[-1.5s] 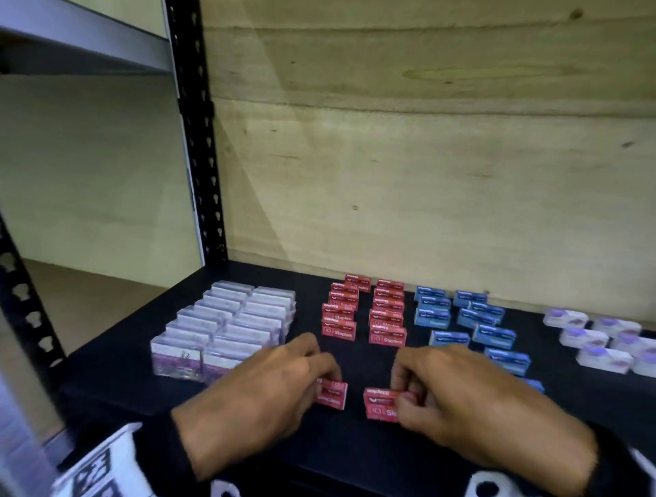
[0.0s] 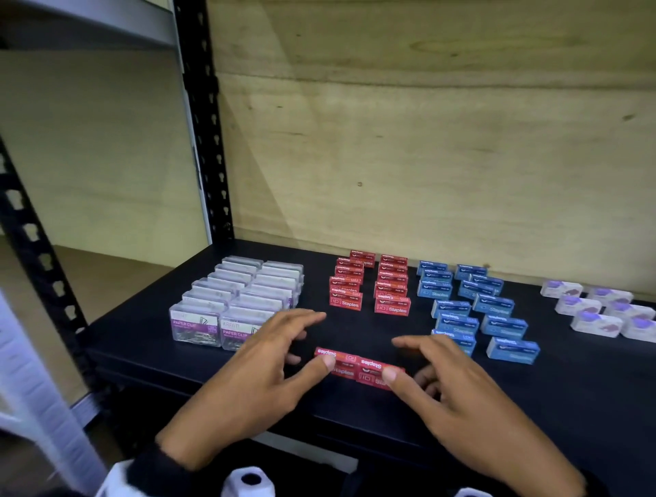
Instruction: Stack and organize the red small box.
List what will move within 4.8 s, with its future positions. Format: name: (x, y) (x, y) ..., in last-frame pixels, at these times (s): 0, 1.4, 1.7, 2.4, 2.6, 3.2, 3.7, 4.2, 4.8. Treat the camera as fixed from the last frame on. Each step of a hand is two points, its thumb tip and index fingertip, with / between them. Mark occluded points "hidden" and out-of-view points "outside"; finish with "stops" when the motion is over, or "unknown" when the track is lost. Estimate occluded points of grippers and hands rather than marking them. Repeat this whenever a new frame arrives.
small red staples box: (345, 299) (340, 309) (327, 333) (327, 349) (333, 350) (342, 353) stops
small red staples box: (392, 304) (392, 303) (395, 344) (399, 362) (397, 362) (379, 359) (384, 360) stops
small red staples box: (344, 285) (344, 285) (344, 285) (344, 285) (344, 285) (344, 285) (344, 285) (345, 285) (340, 300)
small red staples box: (391, 290) (391, 290) (391, 290) (391, 290) (391, 290) (391, 290) (391, 290) (390, 287) (392, 304)
left hand: (333, 362)/(334, 310) (331, 296)/(335, 287) (313, 328)/(311, 318) (310, 380)/(336, 348) (333, 379)/(341, 348) (334, 376)/(355, 350) (340, 281)/(343, 265) (338, 279)/(340, 272) (333, 296)/(333, 290)
right hand: (390, 382)/(384, 342) (413, 284)/(417, 285) (412, 329)/(413, 333) (407, 382)/(411, 363) (390, 397)/(399, 364) (376, 390)/(378, 360) (406, 295)/(408, 280) (406, 287)/(403, 282) (405, 303)/(404, 300)

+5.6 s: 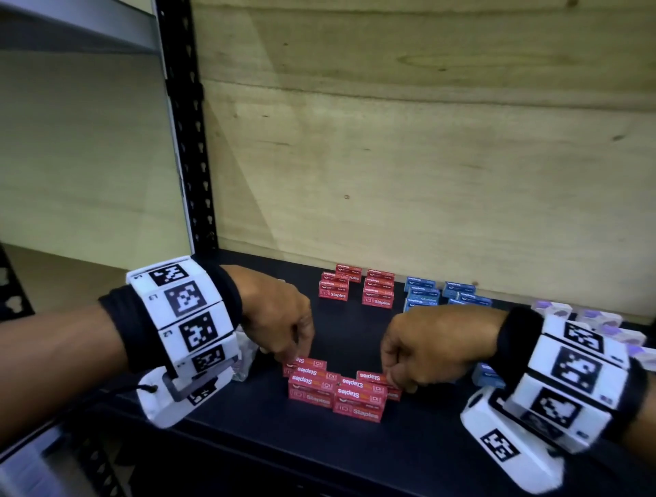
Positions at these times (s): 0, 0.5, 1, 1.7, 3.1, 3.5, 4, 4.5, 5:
small red staples box: (306, 365) (322, 368) stops
small red staples box: (378, 381) (364, 377) stops
small red staples box: (333, 290) (333, 290) (333, 290) (334, 293) (315, 358) (327, 359) stops
small red staples box: (377, 297) (377, 297) (377, 297) (376, 300) (379, 373) (365, 367) stops
left hand: (301, 353)/(311, 360) (326, 357)/(326, 362) (333, 300)/(329, 296) (322, 285)/(325, 279) (311, 348)/(313, 355) (323, 350)/(322, 356) (339, 281)/(335, 274) (328, 274)/(333, 267) (329, 276)/(333, 276)
right hand: (385, 373)/(390, 384) (370, 369)/(369, 380) (386, 298)/(391, 295) (389, 296)/(390, 290) (388, 361)/(390, 371) (372, 360)/(374, 370) (386, 287)/(394, 285) (386, 286)/(392, 280) (392, 289)/(393, 287)

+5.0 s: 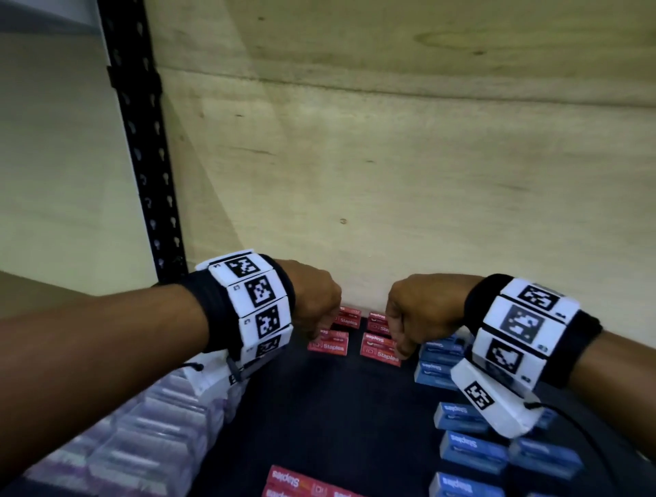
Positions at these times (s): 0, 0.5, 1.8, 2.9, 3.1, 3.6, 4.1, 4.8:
small red staples box: outside outside outside outside outside outside outside (278, 481)
small red staples box: (290, 494) (290, 494) (290, 494) (290, 494) (290, 494) (290, 494) outside (282, 464)
small red staples box: outside outside outside outside outside outside outside (328, 484)
small red staples box: (298, 481) (298, 481) (298, 481) (298, 481) (298, 481) (298, 481) outside (287, 456)
small red staples box: (343, 493) (343, 493) (343, 493) (343, 493) (343, 493) (343, 493) outside (333, 476)
small red staples box: (328, 343) (307, 435) (303, 461) (303, 461) (303, 461) (303, 461) (301, 476) (291, 440)
small red staples box: (380, 350) (380, 452) (365, 481) (365, 481) (365, 481) (365, 481) outside (337, 444)
small red staples box: (347, 318) (347, 318) (347, 318) (320, 385) (302, 428) (307, 457) (305, 472) (294, 433)
small red staples box: (378, 323) (378, 323) (378, 323) (377, 392) (378, 446) (367, 475) (367, 493) (335, 432)
left hand: (316, 328)/(322, 325) (299, 428)/(304, 416) (332, 335)/(334, 322) (305, 372)/(308, 369) (286, 417)/(291, 410) (284, 451)/(303, 453) outside/(311, 455) outside/(284, 449)
right hand: (400, 351)/(401, 347) (401, 456)/(401, 446) (394, 343)/(396, 338) (391, 384)/(389, 388) (396, 430)/(392, 438) (383, 462)/(383, 474) outside/(385, 489) outside/(348, 445)

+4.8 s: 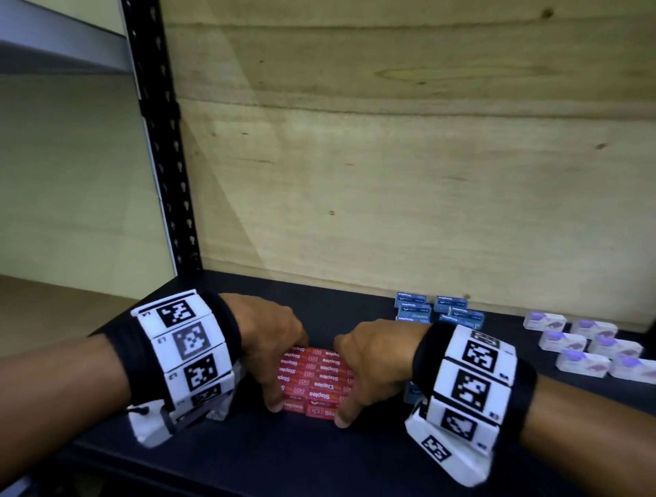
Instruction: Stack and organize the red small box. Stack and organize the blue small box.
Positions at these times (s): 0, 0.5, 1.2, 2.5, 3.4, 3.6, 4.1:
small red staples box: (324, 406) (337, 411) stops
small red staples box: (327, 390) (342, 401) (342, 401) (342, 401) hidden hidden hidden
small red staples box: (330, 380) (345, 392) (345, 392) (345, 392) hidden hidden hidden
small red staples box: (333, 371) (349, 384) (349, 384) (349, 384) hidden hidden hidden
small red staples box: (333, 354) (339, 357) (349, 362) (349, 362) hidden hidden hidden
small blue staples box: (426, 393) (426, 393) (438, 443) (454, 459) (450, 463) stops
small blue staples box: hidden (495, 400) (497, 466) (511, 469) (512, 479) stops
left hand: (279, 420)/(297, 373) (416, 397)/(405, 355) (430, 440)/(423, 429) (460, 480)/(466, 444) (430, 369)/(427, 355) (433, 374)/(432, 354) (432, 373)/(428, 362)
right hand: (336, 429)/(344, 369) (466, 388)/(458, 362) (506, 456)/(485, 440) (535, 493)/(508, 464) (507, 373)/(499, 353) (499, 374)/(504, 367) (506, 384)/(511, 383)

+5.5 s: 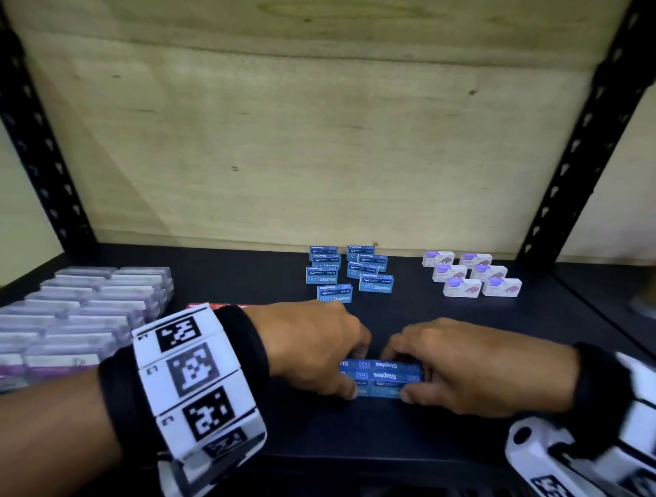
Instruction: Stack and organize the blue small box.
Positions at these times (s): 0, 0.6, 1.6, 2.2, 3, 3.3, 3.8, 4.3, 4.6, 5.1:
small blue staples box: (361, 387) (345, 383) (345, 383) (345, 383) (352, 387) (351, 385) (342, 384) stops
small blue staples box: (357, 366) (346, 365) (346, 365) (346, 365) (351, 367) (350, 366) (341, 365) stops
small blue staples box: (334, 293) (337, 292) (332, 349) (334, 355) (351, 356) (351, 355) (341, 355) stops
small blue staples box: (375, 283) (375, 283) (401, 353) (403, 355) (388, 356) stops
small blue staples box: (321, 275) (321, 275) (321, 275) (321, 275) (321, 275) (321, 275) (321, 275) (327, 274) (323, 282) (329, 333)
small blue staples box: (362, 271) (362, 271) (362, 271) (362, 271) (362, 271) (362, 271) (362, 271) (362, 271) (363, 279) (390, 337)
left hand: (365, 392)/(360, 365) (339, 296)/(327, 278) (323, 353)/(309, 343) (323, 409)/(342, 359) (350, 404)/(353, 362) (353, 409)/(357, 359) (322, 302)/(323, 272) (315, 277)/(310, 263) (313, 278)/(311, 271) (323, 329)/(319, 321)
right hand: (395, 396)/(379, 369) (394, 285)/(389, 266) (407, 356)/(413, 355) (405, 411)/(386, 358) (380, 403)/(368, 362) (373, 403)/(368, 361) (367, 281)/(368, 266) (367, 272)/(373, 265) (369, 280)/(373, 273) (394, 337)/(399, 330)

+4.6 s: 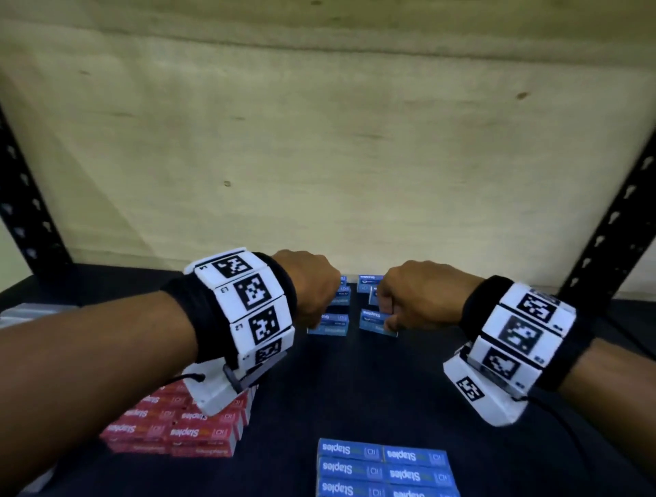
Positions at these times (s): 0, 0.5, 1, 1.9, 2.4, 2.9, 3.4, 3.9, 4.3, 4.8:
small blue staples box: (329, 325) (334, 411) (338, 439) (351, 432) stops
small blue staples box: (377, 323) (415, 418) (422, 443) (412, 438) stops
small blue staples box: (341, 296) (341, 296) (341, 296) (341, 296) (334, 297) (333, 353) (340, 411) (352, 409) (349, 407) (349, 419)
small blue staples box: (374, 297) (374, 297) (374, 297) (374, 297) (386, 297) (402, 357) (428, 422) (405, 413) (405, 411) (407, 424)
left hand: (316, 321)/(314, 310) (327, 406)/(322, 389) (331, 420)/(330, 430) (333, 302)/(327, 287) (326, 296)/(319, 283) (325, 353)/(319, 338) (326, 425)/(325, 418) (355, 412)/(341, 412) (361, 403)/(340, 403) (338, 284)/(333, 269)
right hand: (384, 325)/(389, 315) (421, 420)/(426, 407) (429, 433)/(427, 442) (412, 303)/(410, 298) (399, 301)/(405, 295) (417, 360)/(423, 354) (446, 432)/(450, 433) (415, 416)/(422, 421) (404, 408)/(422, 415) (396, 289)/(396, 284)

